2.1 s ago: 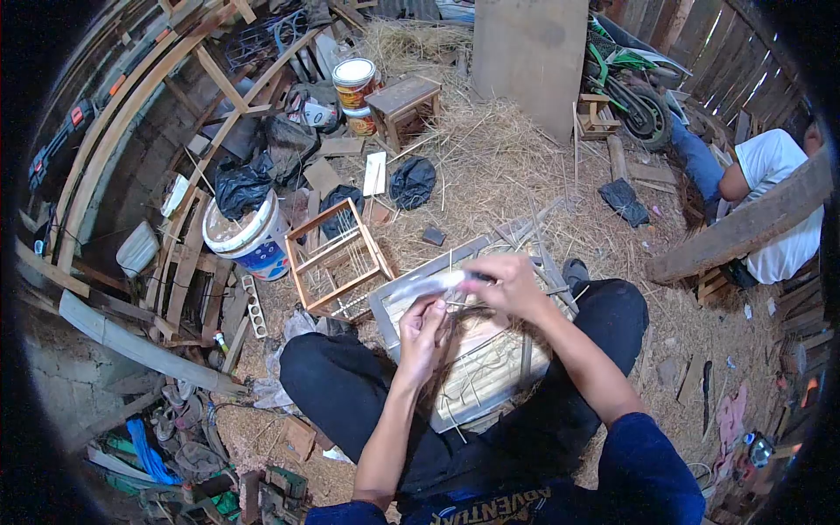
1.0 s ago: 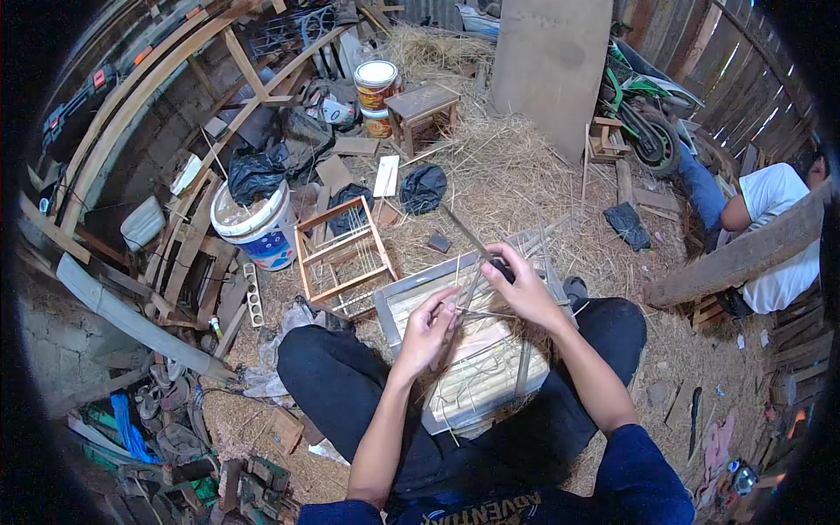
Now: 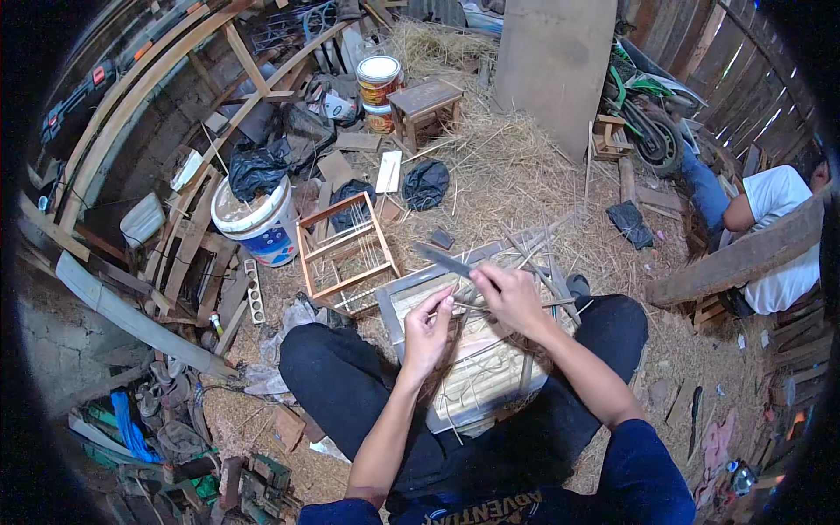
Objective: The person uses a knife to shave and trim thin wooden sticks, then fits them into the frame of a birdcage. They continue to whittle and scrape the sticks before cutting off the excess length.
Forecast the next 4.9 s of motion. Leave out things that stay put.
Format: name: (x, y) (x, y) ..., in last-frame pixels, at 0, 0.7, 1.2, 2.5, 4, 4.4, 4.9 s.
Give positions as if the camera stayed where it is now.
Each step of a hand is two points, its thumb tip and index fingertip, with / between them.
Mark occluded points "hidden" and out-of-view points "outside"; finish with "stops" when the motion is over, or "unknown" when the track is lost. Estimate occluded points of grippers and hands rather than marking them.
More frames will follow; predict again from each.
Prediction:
black-handled knife: (455, 265) (462, 256) (462, 256) (501, 223) (480, 237) (461, 261) (460, 261)
left hand: (451, 298)/(454, 286) (450, 301)/(453, 301) stops
right hand: (477, 272)/(481, 274) (479, 267)/(484, 272) (480, 265)/(485, 271) (510, 241)/(507, 249) (495, 248)/(497, 264) (482, 268)/(485, 281) (481, 266)/(484, 274)

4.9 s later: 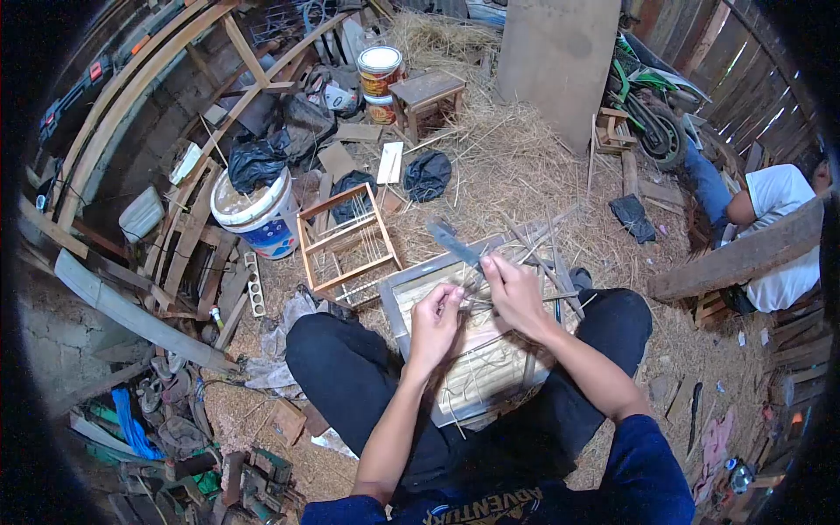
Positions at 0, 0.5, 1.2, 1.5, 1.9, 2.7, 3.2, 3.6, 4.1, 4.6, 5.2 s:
black-handled knife: (465, 253) (463, 253) (463, 256) (473, 252) (467, 258) (466, 249) (476, 242) (471, 249) (476, 228) (470, 233) (473, 234)
right hand: (486, 259)/(489, 267) (482, 262)/(480, 274) (480, 265)/(484, 278) (463, 278)/(493, 268) (464, 277)/(491, 268) (479, 260)/(478, 282) (495, 251)/(496, 260) (494, 252)/(495, 260) (494, 236)/(490, 246) (484, 241)/(492, 251) (487, 250)/(488, 254)

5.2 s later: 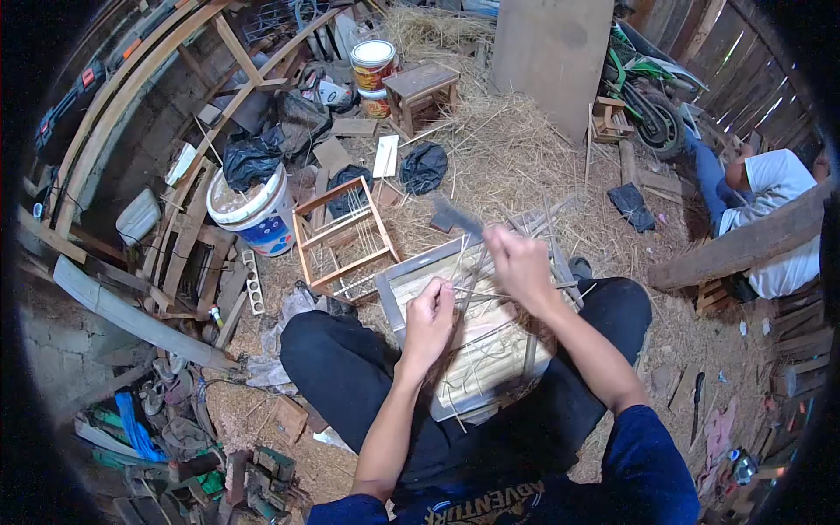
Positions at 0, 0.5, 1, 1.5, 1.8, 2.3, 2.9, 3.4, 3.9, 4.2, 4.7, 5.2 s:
black-handled knife: (469, 224) (488, 227) (481, 238) (473, 262) (475, 257) (480, 286) (488, 287) (485, 291) (488, 278) (483, 278) (495, 286) (488, 297)
thin wooden stick: (454, 274) (442, 270) (476, 282) (469, 282) (463, 277) (466, 290) (469, 297) (468, 295) (476, 302) (473, 301) (472, 300) (480, 299)
left hand: (450, 285)/(451, 301) (439, 276)/(445, 274) (480, 295)/(480, 288) (472, 283)/(472, 273) (462, 282)/(461, 276) (462, 292)/(459, 284) (466, 299)/(465, 290) (464, 297)/(465, 290) (474, 305)/(474, 297) (467, 303)/(467, 297) (466, 303)/(467, 297) (477, 302)/(475, 298)
right hand: (482, 240)/(484, 244) (490, 249)/(498, 241) (472, 268)/(470, 271) (472, 286)/(469, 282) (475, 278)/(469, 268) (481, 321)/(482, 298) (495, 330)/(502, 291) (493, 328)/(499, 294) (473, 311)/(477, 303) (473, 311)/(477, 303) (504, 328)/(512, 291) (501, 339)/(508, 303)

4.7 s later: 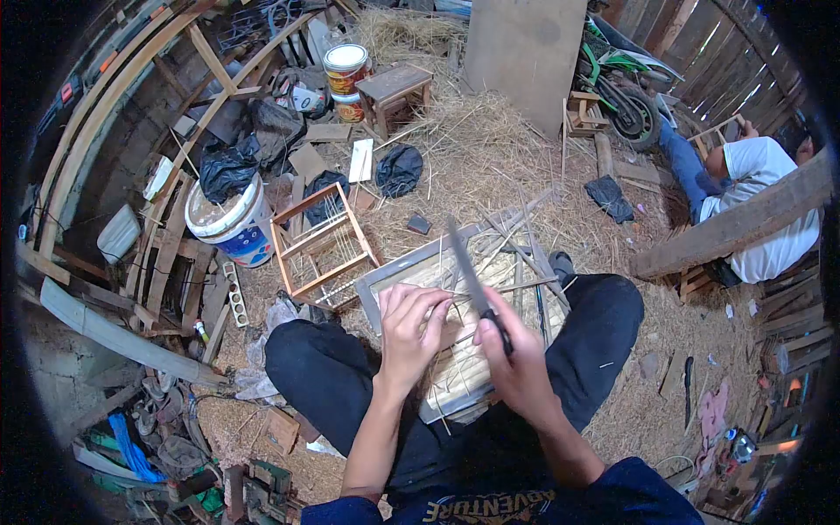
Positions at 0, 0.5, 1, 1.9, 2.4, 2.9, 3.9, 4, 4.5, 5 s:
black-handled knife: (474, 286) (467, 297) (482, 291) (469, 298) (465, 297) (469, 297) (467, 295) (465, 293) (467, 295) (465, 309)
right hand: (486, 327)/(491, 291) (483, 339)/(488, 302) (490, 333)/(497, 296) (480, 343)/(484, 310) (478, 343)/(483, 313) (483, 345)/(486, 311) (474, 345)/(481, 311) (476, 345)/(481, 309) (476, 345)/(484, 309) (481, 353)/(486, 322)

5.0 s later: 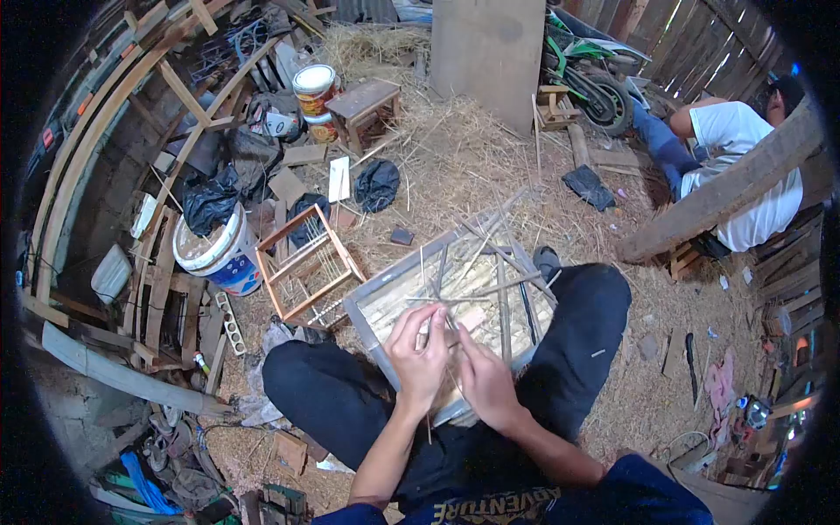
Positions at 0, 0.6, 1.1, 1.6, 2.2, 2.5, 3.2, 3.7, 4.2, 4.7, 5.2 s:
black-handled knife: (446, 315) (446, 308) (453, 308) (419, 255) (414, 245) (407, 266) (415, 282) (483, 216) (441, 240) (414, 287) (506, 166)
thin wooden stick: (442, 308) (437, 311) (427, 315) (440, 245) (424, 219) (410, 229) (432, 232) (429, 266) (393, 244) (423, 241) (442, 302)
left hand: (440, 314)/(438, 309) (435, 311)/(431, 303) (414, 306)/(412, 302) (418, 305)/(413, 294) (417, 261)/(427, 264) (416, 264)/(425, 273) (427, 285)/(430, 279) (426, 284)/(433, 295) (396, 278)/(408, 287) (419, 289)/(422, 292) (440, 317)/(444, 336)
right hand: (467, 356)/(468, 325) (458, 342)/(461, 310) (457, 340)/(465, 308) (435, 281)/(434, 257) (439, 262)/(429, 231) (432, 271)/(430, 255) (439, 280)/(438, 268) (485, 211)/(488, 210) (460, 250)/(461, 239) (435, 287)/(430, 273) (510, 184)/(510, 186)

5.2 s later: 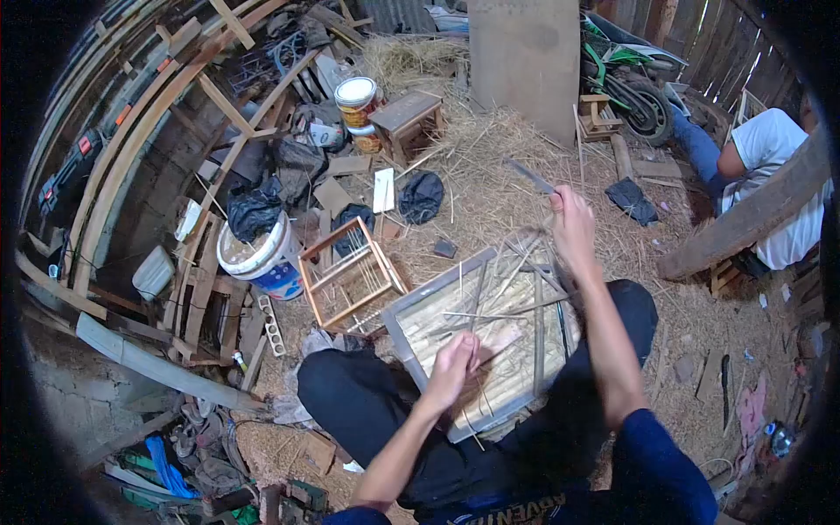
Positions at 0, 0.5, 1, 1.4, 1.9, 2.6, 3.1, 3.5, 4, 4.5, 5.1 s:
black-handled knife: (542, 185) (486, 237) (450, 284) (445, 295) (501, 222) (447, 291) (449, 306) (567, 171) (450, 285) (449, 303) (470, 281)
thin wooden stick: (474, 322) (429, 257) (460, 248) (467, 251) (478, 280) (440, 255) (464, 262) (498, 324) (431, 263) (458, 263) (451, 259)
left hand: (470, 336)/(474, 354) (426, 291)/(436, 299) (454, 287)/(460, 287) (456, 295)/(462, 293) (472, 307)/(480, 317) (438, 291)/(446, 295) (459, 299)/(463, 309) (490, 344)/(496, 353) (433, 299)/(429, 281) (449, 304)/(451, 287) (444, 301)/(445, 280)
right hand: (546, 204)/(547, 205) (506, 244)/(511, 235) (469, 287)/(474, 273) (464, 295)/(474, 281) (517, 236)/(523, 232) (467, 291)/(477, 277) (468, 301)/(480, 286) (566, 194)/(570, 200) (469, 288)/(482, 277) (467, 304)/(474, 288) (490, 281)/(501, 266)

